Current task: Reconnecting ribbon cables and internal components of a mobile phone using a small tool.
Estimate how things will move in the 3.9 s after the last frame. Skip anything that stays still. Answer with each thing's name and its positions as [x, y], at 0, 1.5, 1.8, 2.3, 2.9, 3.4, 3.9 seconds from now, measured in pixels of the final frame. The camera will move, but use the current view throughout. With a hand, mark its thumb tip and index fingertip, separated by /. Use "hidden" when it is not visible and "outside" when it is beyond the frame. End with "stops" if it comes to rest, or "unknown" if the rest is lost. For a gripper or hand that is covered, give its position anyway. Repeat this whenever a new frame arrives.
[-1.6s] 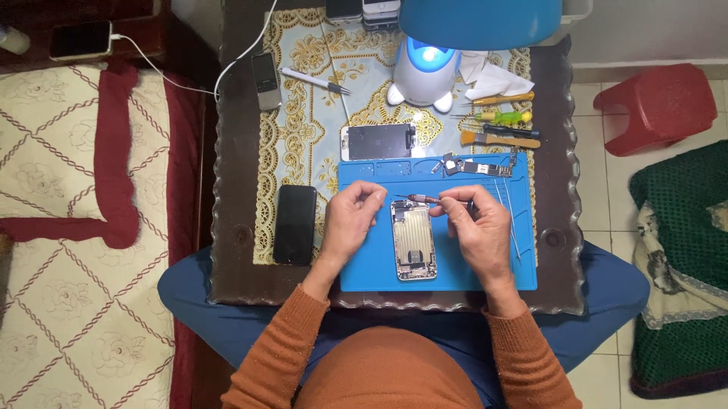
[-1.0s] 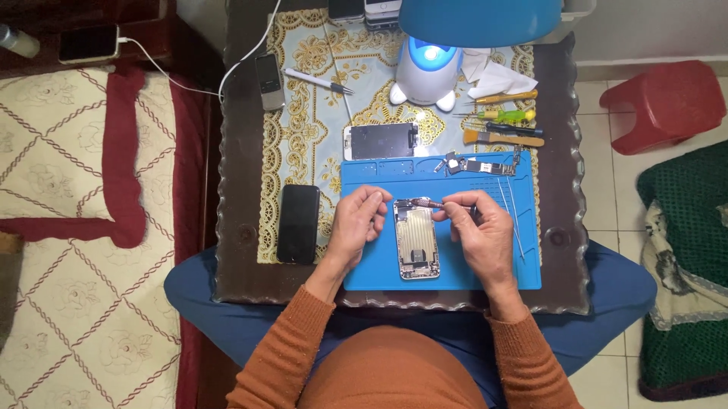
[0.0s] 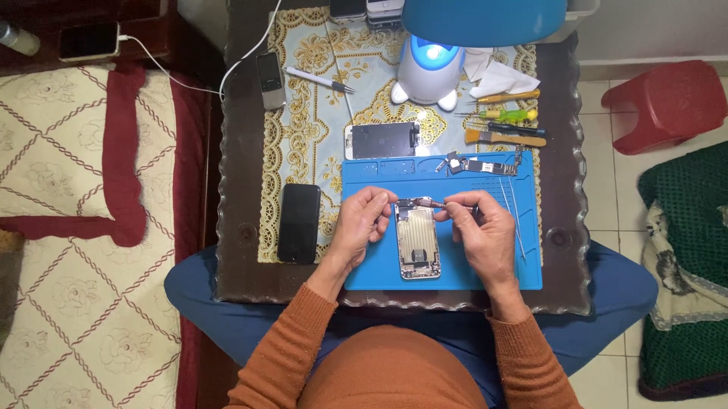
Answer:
small dark red precision screwdriver: [440, 206] [452, 210] [455, 212] [457, 204] [455, 197] [450, 197] [449, 196]
left hand: [385, 193]/[394, 196] [380, 191]/[388, 185] [384, 225]/[393, 215] [403, 245]/[400, 224] stops
right hand: [451, 204]/[446, 201] [463, 209]/[459, 207] [466, 214]/[463, 211] [467, 212]/[464, 205] [465, 206]/[462, 197] [462, 205]/[458, 198] [461, 200]/[456, 195]

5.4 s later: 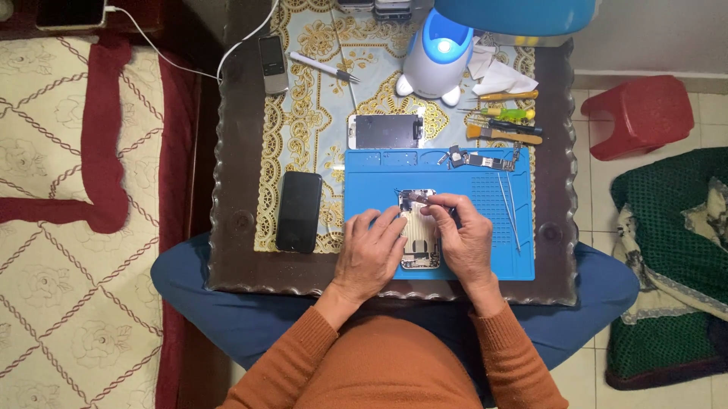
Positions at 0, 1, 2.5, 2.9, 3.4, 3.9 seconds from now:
left hand: [405, 238]/[405, 220] [393, 224]/[395, 211] [384, 192]/[392, 199] stops

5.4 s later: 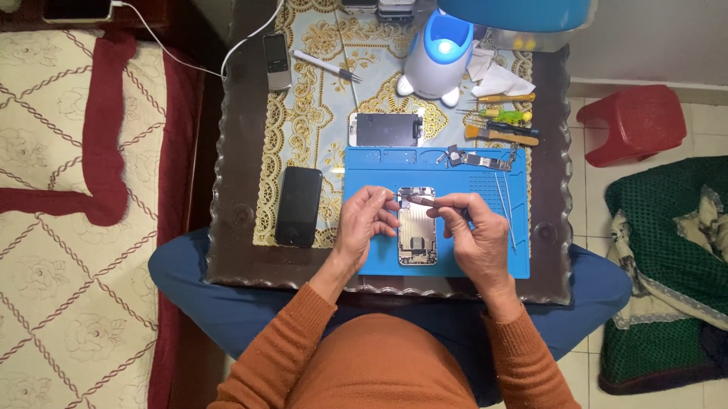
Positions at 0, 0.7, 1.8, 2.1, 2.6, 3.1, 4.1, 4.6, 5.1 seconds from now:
small dark red precision screwdriver: [432, 203] [448, 188] [445, 188] [445, 187] [444, 187] [439, 187] [433, 186] [431, 185] [431, 179]
left hand: [382, 190]/[392, 197] [419, 251]/[414, 232] [412, 193]/[411, 189] [411, 193]/[411, 190] [412, 192]/[411, 189] [413, 192]/[411, 189] [414, 195]/[410, 191] [419, 229]/[415, 220] [431, 260]/[423, 258]
right hand: [442, 206]/[437, 203] [452, 186]/[450, 189] [449, 186]/[448, 189] [448, 187]/[448, 189] [445, 185]/[446, 188] [438, 188]/[443, 187] [432, 176]/[443, 180] [428, 169]/[449, 179] [431, 165]/[450, 174]

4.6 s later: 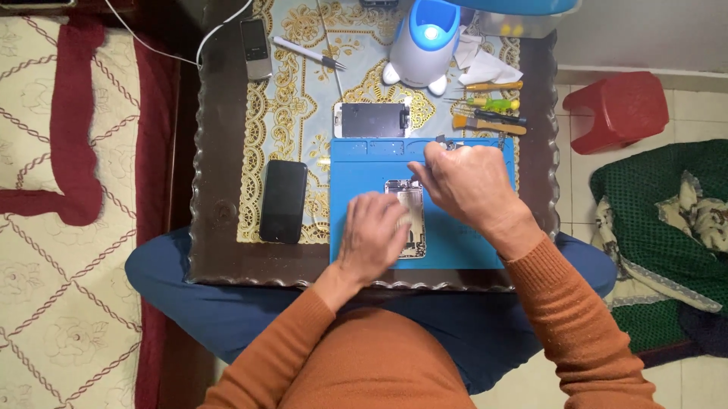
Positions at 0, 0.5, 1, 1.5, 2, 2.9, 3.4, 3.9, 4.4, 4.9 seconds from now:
small dark red precision screwdriver: [421, 177] [420, 171] [422, 171] [424, 172] [426, 174] [407, 169] [415, 171] [420, 172] [430, 173] [442, 179]
left hand: [409, 222]/[405, 213] [421, 253]/[413, 251] stops
right hand: [418, 161]/[439, 171] [420, 157]/[440, 166] [422, 156]/[447, 169] [423, 167]/[434, 167] [430, 178]/[434, 171] [398, 162]/[418, 156] [414, 156]/[433, 163] [423, 153]/[443, 166] [437, 169]/[450, 172] [448, 181]/[445, 178]

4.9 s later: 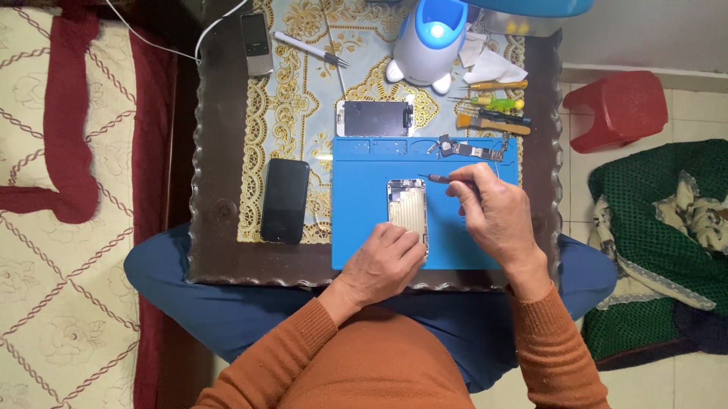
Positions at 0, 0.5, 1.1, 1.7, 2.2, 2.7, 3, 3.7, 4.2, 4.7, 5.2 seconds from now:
small dark red precision screwdriver: [448, 181] [429, 181] [422, 181] [445, 179] [455, 177] [459, 178] [446, 180] [425, 179] [444, 178] [442, 184] [439, 184]
left hand: [425, 255]/[417, 252] [425, 254]/[416, 253] [425, 256]/[417, 252] [423, 254]/[421, 246] [424, 254]/[421, 248] [423, 255]/[421, 249] [422, 253]/[420, 248] [382, 199]/[382, 177] [384, 200]/[382, 177] [391, 208]/[389, 191] [395, 214]/[391, 194]
right hand: [454, 183]/[451, 180] [433, 184]/[430, 182] [426, 183]/[421, 181] [464, 174]/[458, 175] [472, 173]/[464, 174] [476, 173]/[468, 175] [461, 173]/[456, 176] [430, 171]/[427, 173] [455, 174]/[451, 175] [448, 181]/[446, 185] [443, 182]/[442, 187]

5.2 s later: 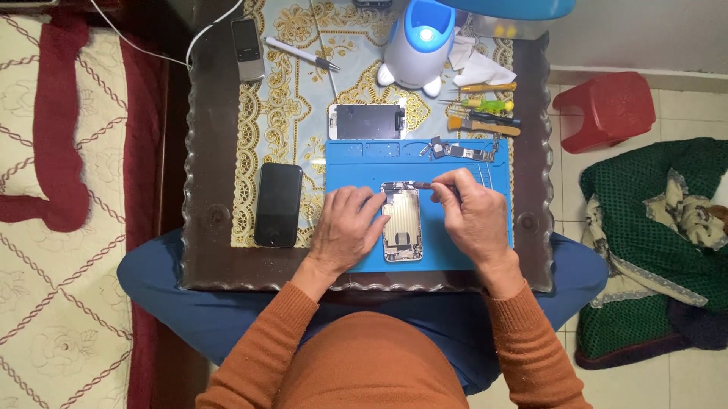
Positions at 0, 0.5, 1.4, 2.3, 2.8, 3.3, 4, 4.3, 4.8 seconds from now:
right hand: [435, 184]/[434, 189] [418, 174]/[434, 176] [427, 178]/[426, 168] [425, 178]/[418, 166] [420, 178]/[419, 167] [426, 181]/[421, 166] [429, 182]/[423, 163] stops

